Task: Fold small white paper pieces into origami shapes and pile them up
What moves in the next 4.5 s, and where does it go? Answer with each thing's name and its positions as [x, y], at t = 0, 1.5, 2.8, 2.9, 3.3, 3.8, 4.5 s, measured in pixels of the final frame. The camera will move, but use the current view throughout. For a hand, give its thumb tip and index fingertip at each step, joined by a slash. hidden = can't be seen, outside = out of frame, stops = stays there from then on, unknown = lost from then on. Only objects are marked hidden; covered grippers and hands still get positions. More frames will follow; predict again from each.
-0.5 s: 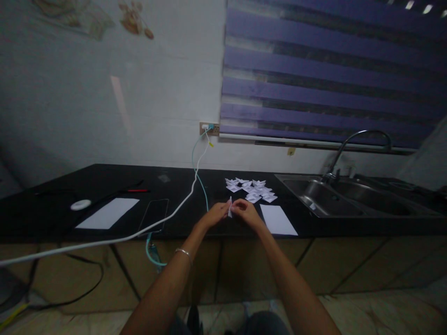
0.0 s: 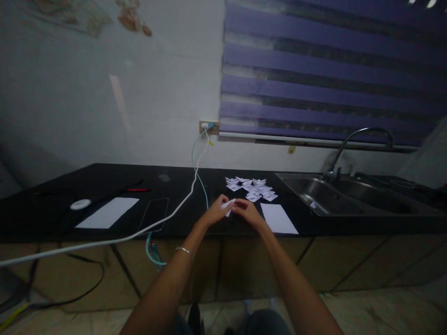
folded white paper: [229, 207] [230, 209] [229, 207] [229, 207] [228, 206] [229, 206] [233, 219]
left hand: [233, 203]/[230, 204] [233, 205]/[231, 209] [233, 205]/[231, 208] [233, 206]/[231, 209] [233, 206]/[231, 209] [233, 204]/[231, 207] [234, 212]/[231, 216]

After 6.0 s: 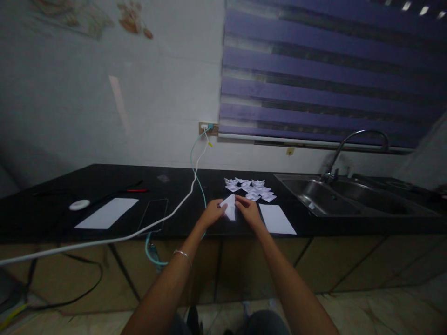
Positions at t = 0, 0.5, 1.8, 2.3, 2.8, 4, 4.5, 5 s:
folded white paper: [230, 207] [227, 202] [227, 205] [224, 201] [223, 198] [228, 208] stops
left hand: [229, 205]/[229, 208] [225, 201]/[225, 207] [230, 208]/[226, 216] [229, 204]/[228, 210] [228, 201]/[229, 203] [229, 203]/[228, 207] [228, 201]/[229, 209] [224, 197]/[225, 207]
right hand: [237, 203]/[235, 196] [236, 204]/[235, 196] [233, 207]/[232, 205] [231, 209]/[225, 204] [231, 211]/[224, 203] [231, 211]/[231, 214] stops

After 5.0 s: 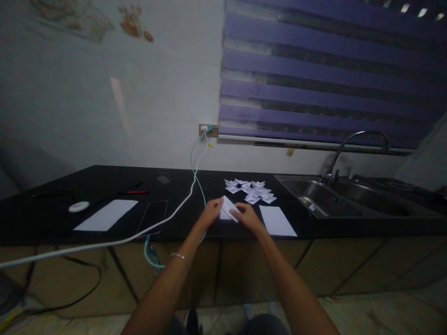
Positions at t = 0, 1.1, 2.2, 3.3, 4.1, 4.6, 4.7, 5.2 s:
left hand: [224, 198]/[225, 209] [222, 197]/[222, 201] [226, 203]/[227, 202] [228, 203]/[228, 205] [228, 204]/[227, 197] [230, 207]/[230, 211] [229, 205]/[231, 211] [222, 197]/[232, 209]
right hand: [232, 210]/[231, 212] [234, 210]/[233, 208] [237, 204]/[234, 203] [237, 204]/[239, 204] [238, 205]/[241, 202] [236, 206]/[235, 207] [237, 205]/[235, 207] [240, 203]/[236, 207]

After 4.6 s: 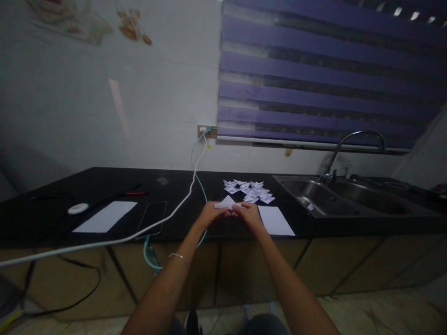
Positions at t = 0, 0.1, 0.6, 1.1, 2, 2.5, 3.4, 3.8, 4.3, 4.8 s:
left hand: [229, 208]/[229, 212] [228, 205]/[230, 211] [220, 197]/[231, 209] [222, 198]/[226, 203] [222, 202]/[220, 203] [222, 203]/[220, 200] [229, 206]/[228, 211] [226, 203]/[227, 206] [227, 206]/[228, 210] [224, 199]/[224, 207]

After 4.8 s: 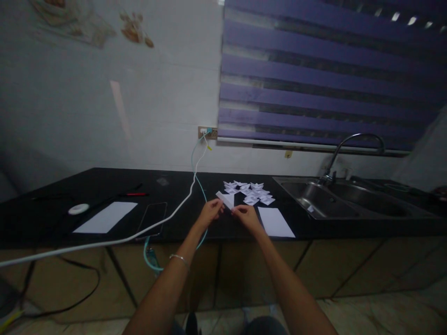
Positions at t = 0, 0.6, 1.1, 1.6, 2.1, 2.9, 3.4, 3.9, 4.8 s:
folded white paper: [227, 200] [223, 202] [230, 208] [229, 213] [229, 216] [229, 216] [230, 216] [234, 211] [234, 208]
left hand: [224, 200]/[224, 208] [224, 205]/[224, 206] [230, 207]/[230, 212] [233, 211]/[232, 214] [233, 211]/[233, 217] [229, 209]/[228, 217] [230, 209]/[230, 217] [230, 208]/[228, 216] [228, 206]/[226, 215]

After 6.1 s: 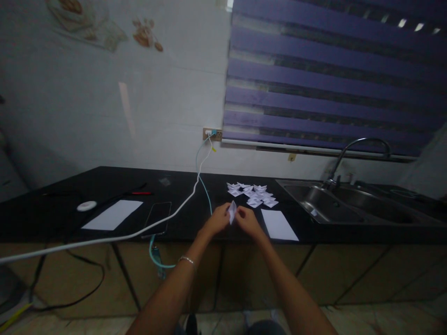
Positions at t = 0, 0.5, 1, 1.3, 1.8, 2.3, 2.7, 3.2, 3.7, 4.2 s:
left hand: [231, 212]/[235, 207] [233, 212]/[234, 211] [231, 213]/[234, 212] [231, 212]/[234, 210] [231, 205]/[234, 210] [236, 210]/[237, 211] [235, 210]/[234, 212] [236, 217]/[234, 220] stops
right hand: [236, 213]/[234, 217] [235, 214]/[236, 216] [235, 212]/[236, 212] [238, 212]/[237, 211] [239, 214]/[235, 213] [239, 215]/[233, 209] [236, 216]/[233, 206] [237, 211]/[234, 213] stops

